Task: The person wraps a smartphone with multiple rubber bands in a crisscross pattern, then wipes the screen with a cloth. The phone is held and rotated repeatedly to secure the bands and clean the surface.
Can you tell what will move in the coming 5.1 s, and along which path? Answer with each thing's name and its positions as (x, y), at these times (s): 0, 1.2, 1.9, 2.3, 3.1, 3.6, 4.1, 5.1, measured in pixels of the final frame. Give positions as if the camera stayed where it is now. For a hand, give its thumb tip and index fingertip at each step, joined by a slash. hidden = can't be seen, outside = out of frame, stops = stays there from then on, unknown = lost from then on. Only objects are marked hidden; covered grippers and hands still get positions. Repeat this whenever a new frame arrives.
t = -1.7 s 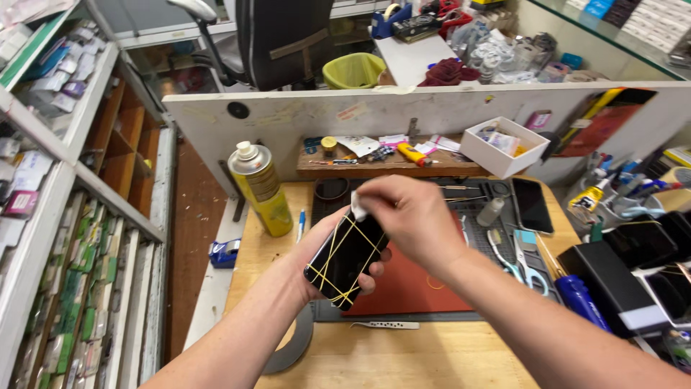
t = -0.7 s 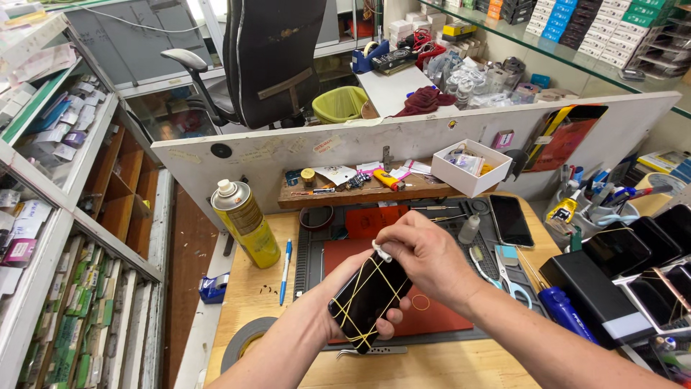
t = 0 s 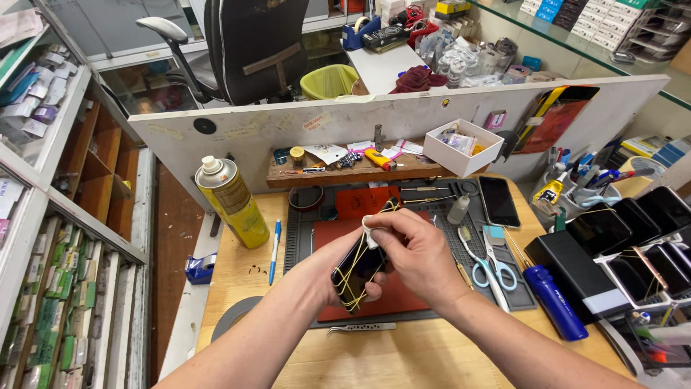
black smartphone wrapped in yellow rubber bands: (363, 259) (351, 257) (339, 227) (325, 226) (333, 237) (347, 227) (374, 225) (373, 229)
small white wiping cloth: (369, 232) (342, 274) (336, 239) (328, 240) (354, 247) (385, 237) (395, 225) (404, 198)
left hand: (371, 217)/(383, 247) (359, 226)/(364, 248) (326, 197)/(357, 223) (312, 205)/(356, 216) (313, 217)/(351, 213) (316, 205)/(350, 210) (373, 206)/(380, 203) (383, 209)/(379, 201)
right hand: (379, 231)/(372, 223) (349, 267)/(343, 260) (340, 251)/(343, 242) (333, 239)/(336, 236) (359, 247)/(360, 241) (387, 232)/(386, 238) (398, 221)/(392, 226) (410, 181)/(399, 198)

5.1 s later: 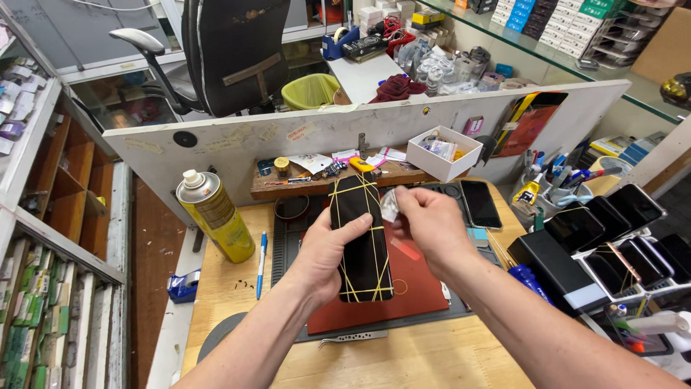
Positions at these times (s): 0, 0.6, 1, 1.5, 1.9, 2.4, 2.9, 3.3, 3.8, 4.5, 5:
black smartphone wrapped in yellow rubber bands: (361, 239) (367, 249) (369, 253) (378, 270) (379, 273) (387, 265) (394, 263) (393, 266) (392, 259) (386, 254) (387, 248)
small white wiping cloth: (390, 205) (392, 186) (390, 187) (386, 199) (408, 197) (430, 205) (433, 218) (427, 225) (435, 226) (418, 231) (417, 234)
left hand: (369, 218)/(365, 210) (383, 240)/(372, 219) (384, 251)/(371, 219) (396, 269)/(386, 237) (398, 274)/(393, 236) (405, 258)/(392, 224) (416, 256)/(404, 225) (416, 255)/(404, 232) (415, 244)/(398, 230) (405, 237)/(389, 223) (402, 230)/(385, 219)
right hand: (395, 189)/(385, 206) (399, 175)/(394, 193) (393, 182)/(390, 182) (389, 194)/(392, 196) (405, 187)/(401, 194) (436, 197)/(426, 213) (438, 217)/(428, 226) (433, 218)/(428, 240) (438, 213)/(429, 238) (423, 221)/(416, 248) (413, 235)/(416, 259)

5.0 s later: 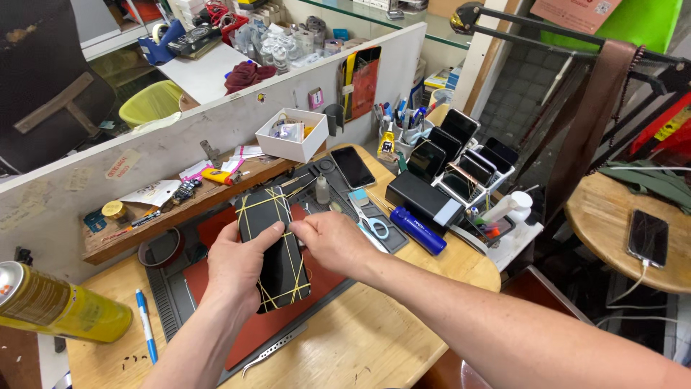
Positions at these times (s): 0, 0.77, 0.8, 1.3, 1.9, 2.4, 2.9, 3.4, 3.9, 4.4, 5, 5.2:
black smartphone wrapped in yellow rubber bands: (272, 249) (271, 247) (264, 246) (235, 278) (220, 303) (222, 298) (225, 291) (230, 283) (231, 289) (214, 291) (210, 294) (211, 296)
small white wiping cloth: (296, 223) (295, 229) (291, 228) (211, 240) (187, 269) (185, 277) (201, 244) (220, 213) (225, 211) (242, 194) (247, 204) (208, 228)
left hand: (278, 225)/(262, 220) (247, 207)/(261, 222) (238, 205)/(257, 226) (230, 221)/(246, 252) (216, 249)/(237, 273) (223, 246)/(229, 270) (215, 239)/(231, 269) (217, 243)/(214, 285) (219, 240)/(224, 281) (182, 240)/(244, 241) (171, 238)/(246, 237) (181, 234)/(236, 239)
right hand: (292, 226)/(306, 246) (291, 223)/(293, 239) (290, 222)/(293, 238) (228, 240)/(216, 236) (197, 263)/(190, 258) (203, 275)/(196, 271) (216, 242)/(209, 237) (229, 219)/(223, 216) (237, 208)/(231, 209) (240, 190)/(236, 197) (245, 198)/(246, 198) (216, 228)/(220, 221)

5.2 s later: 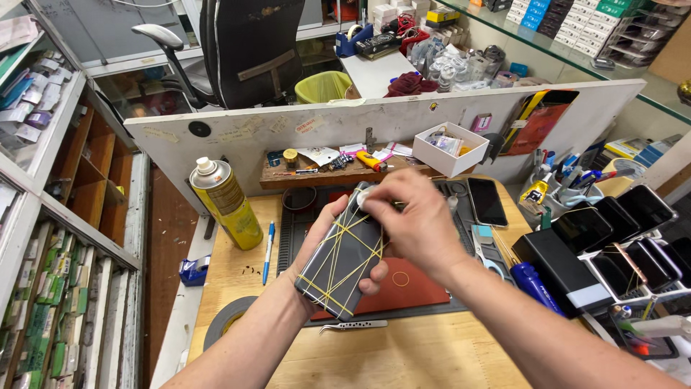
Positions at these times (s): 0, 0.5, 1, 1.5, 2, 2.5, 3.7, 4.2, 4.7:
black smartphone wrapped in yellow rubber bands: (344, 254) (349, 246) (355, 257) (356, 250) (355, 248) (369, 237) (377, 255) (377, 247) (370, 228)
small white wiping cloth: (365, 199) (388, 204) (371, 202) (362, 228) (363, 232) (394, 207) (387, 193) (415, 195) (393, 210)
left hand: (342, 196)/(382, 218) (341, 199)/(380, 215) (357, 197)/(387, 226) (348, 202)/(383, 223) (342, 197)/(376, 220) (369, 214)/(377, 208) (391, 239)/(397, 235) (381, 225)/(387, 219) (368, 206)/(374, 199)
right hand: (372, 202)/(375, 198) (388, 204)/(390, 195) (371, 210)/(372, 206) (373, 234)/(368, 228) (376, 229)/(371, 225) (396, 198)/(399, 202) (396, 190)/(391, 195) (412, 193)/(403, 205) (397, 213)/(385, 226)

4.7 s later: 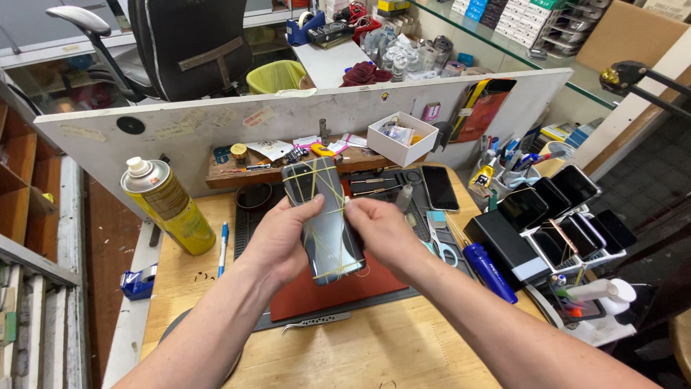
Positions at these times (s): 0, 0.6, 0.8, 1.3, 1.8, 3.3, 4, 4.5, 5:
black smartphone wrapped in yellow rubber bands: (324, 220) (312, 210) (309, 207) (304, 205) (314, 224) (312, 227) (306, 233) (304, 216) (308, 223)
small white wiping cloth: (347, 201) (359, 214) (363, 218) (357, 211) (351, 202) (316, 217) (304, 217) (321, 211) (306, 203)
left hand: (319, 198)/(326, 190) (302, 188)/(308, 180) (294, 184)/(301, 175) (288, 182)/(296, 176) (280, 182)/(327, 192) (283, 207)/(328, 212) (286, 220)/(322, 209) (275, 191)/(315, 187) (293, 181)/(312, 204)
right hand: (351, 203)/(340, 218) (354, 213)/(347, 236) (361, 203)/(356, 227) (354, 204)/(347, 230) (352, 202)/(353, 196) (319, 221)/(319, 216) (311, 223)/(309, 216) (336, 211)/(330, 208) (313, 213)/(309, 211)

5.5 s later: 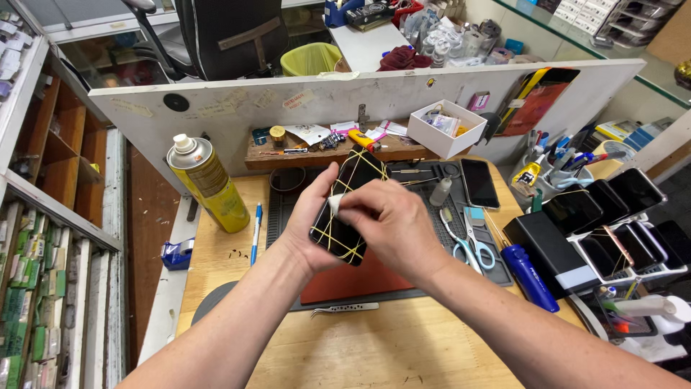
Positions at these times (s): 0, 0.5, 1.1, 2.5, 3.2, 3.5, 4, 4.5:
black smartphone wrapped in yellow rubber bands: (349, 205) (349, 207) (350, 212) (350, 223) (354, 223) (348, 223) (349, 226) (343, 222)
small white wiping cloth: (336, 204) (343, 205) (359, 187) (361, 166) (378, 142) (373, 157) (385, 159) (347, 188)
left hand: (337, 163)/(366, 178) (335, 171)/(367, 183) (344, 168)/(375, 185) (334, 171)/(368, 192) (343, 171)/(388, 194) (340, 172)/(385, 194) (338, 173)/(383, 195) (331, 167)/(373, 191)
right hand: (347, 211)/(347, 203) (354, 215)/(354, 208) (365, 191)/(367, 185) (362, 180)/(362, 175) (385, 144)/(383, 143) (381, 163)/(374, 168) (386, 157)/(378, 169) (353, 194)/(356, 188)

